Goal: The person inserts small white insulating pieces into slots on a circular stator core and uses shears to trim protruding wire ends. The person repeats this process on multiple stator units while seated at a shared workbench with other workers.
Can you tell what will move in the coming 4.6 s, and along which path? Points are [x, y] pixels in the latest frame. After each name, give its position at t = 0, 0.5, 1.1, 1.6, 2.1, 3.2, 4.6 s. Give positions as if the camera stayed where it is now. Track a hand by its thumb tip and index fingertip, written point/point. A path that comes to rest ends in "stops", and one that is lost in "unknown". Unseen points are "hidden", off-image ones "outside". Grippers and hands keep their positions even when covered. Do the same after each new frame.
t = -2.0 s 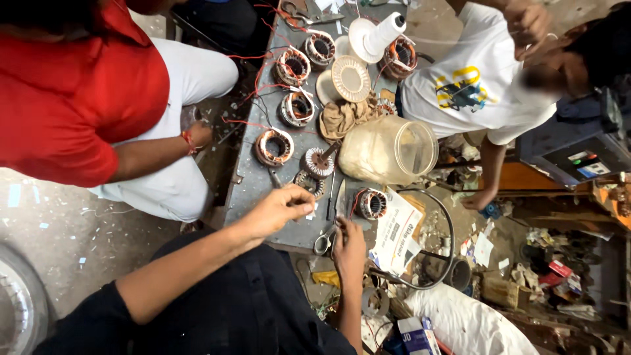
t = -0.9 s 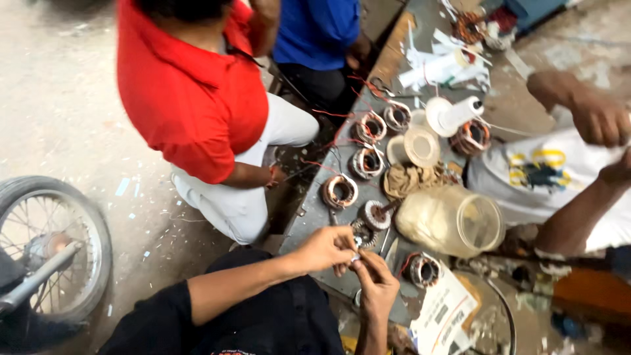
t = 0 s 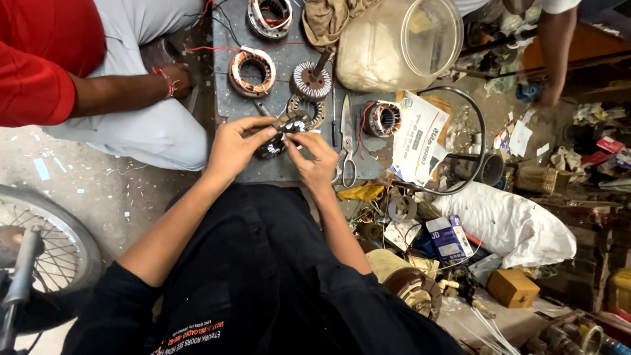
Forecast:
dark stator core with white slot inserts: [277, 138] [274, 139] [275, 140] [282, 137] [292, 139] [289, 146] [289, 146]
large metal shears: [346, 146] [346, 146] [346, 146] [346, 146] [346, 146] [305, 188] [308, 167]
small white insulating piece: [284, 137] [279, 132] [278, 132] [317, 133] [320, 145] [302, 115] [314, 104]
left hand: [273, 131]/[275, 121] [271, 133]/[271, 122] [271, 132]/[272, 123] [278, 134]/[274, 117] [295, 145]/[295, 122] [303, 119]/[304, 102] [314, 116]/[315, 96]
right hand: [288, 143]/[292, 135] [280, 136]/[285, 132] [282, 137]/[287, 132] [324, 141]/[326, 136] [323, 149]/[328, 140] [299, 195]/[318, 160] [295, 181]/[321, 139]

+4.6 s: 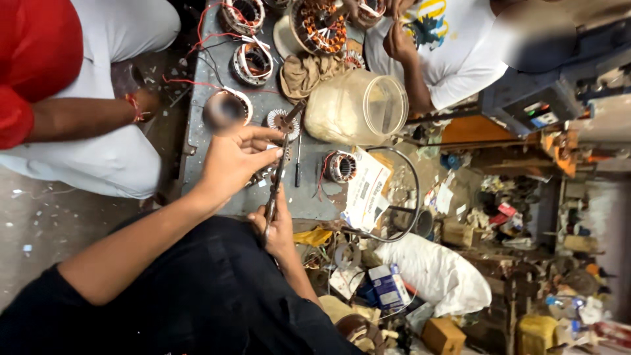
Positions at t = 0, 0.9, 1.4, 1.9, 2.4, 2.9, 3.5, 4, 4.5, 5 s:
dark stator core with white slot inserts: [262, 173] hidden hidden hidden [259, 161] [254, 164] [253, 163] [252, 163] [258, 160] [256, 159]
large metal shears: [275, 189] [319, 164] stops
small white insulating piece: [279, 144] [267, 172] [281, 160] [269, 168] [263, 169] [255, 162] [254, 163] [254, 162] hidden hidden
left hand: [279, 154]/[281, 138] [268, 170]/[272, 168] [275, 157]/[279, 151] [261, 182]/[257, 177] [240, 161]/[238, 155] [242, 159]/[247, 153] [244, 159]/[248, 152] [244, 159]/[249, 152] [244, 162]/[245, 147] [248, 158]/[246, 143]
right hand: [249, 215]/[279, 179] [294, 190]/[300, 178] [284, 167]/[288, 155] [265, 181]/[265, 175] [263, 174]/[269, 165] [256, 167]/[262, 162] [254, 165]/[260, 162] [257, 167]/[262, 164] [285, 163]/[286, 158] [263, 181]/[267, 169]

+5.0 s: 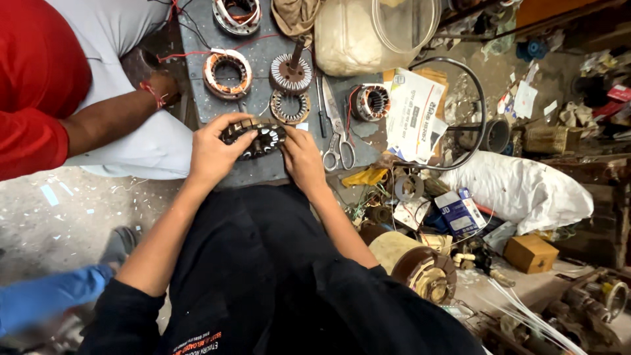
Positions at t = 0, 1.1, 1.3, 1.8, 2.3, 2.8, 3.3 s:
right hand: [282, 148]/[282, 136] [298, 151]/[302, 146] [407, 83]/[419, 96] [316, 121]/[319, 113] [298, 134]/[299, 130] [426, 103]/[432, 123] [315, 98]/[322, 93]

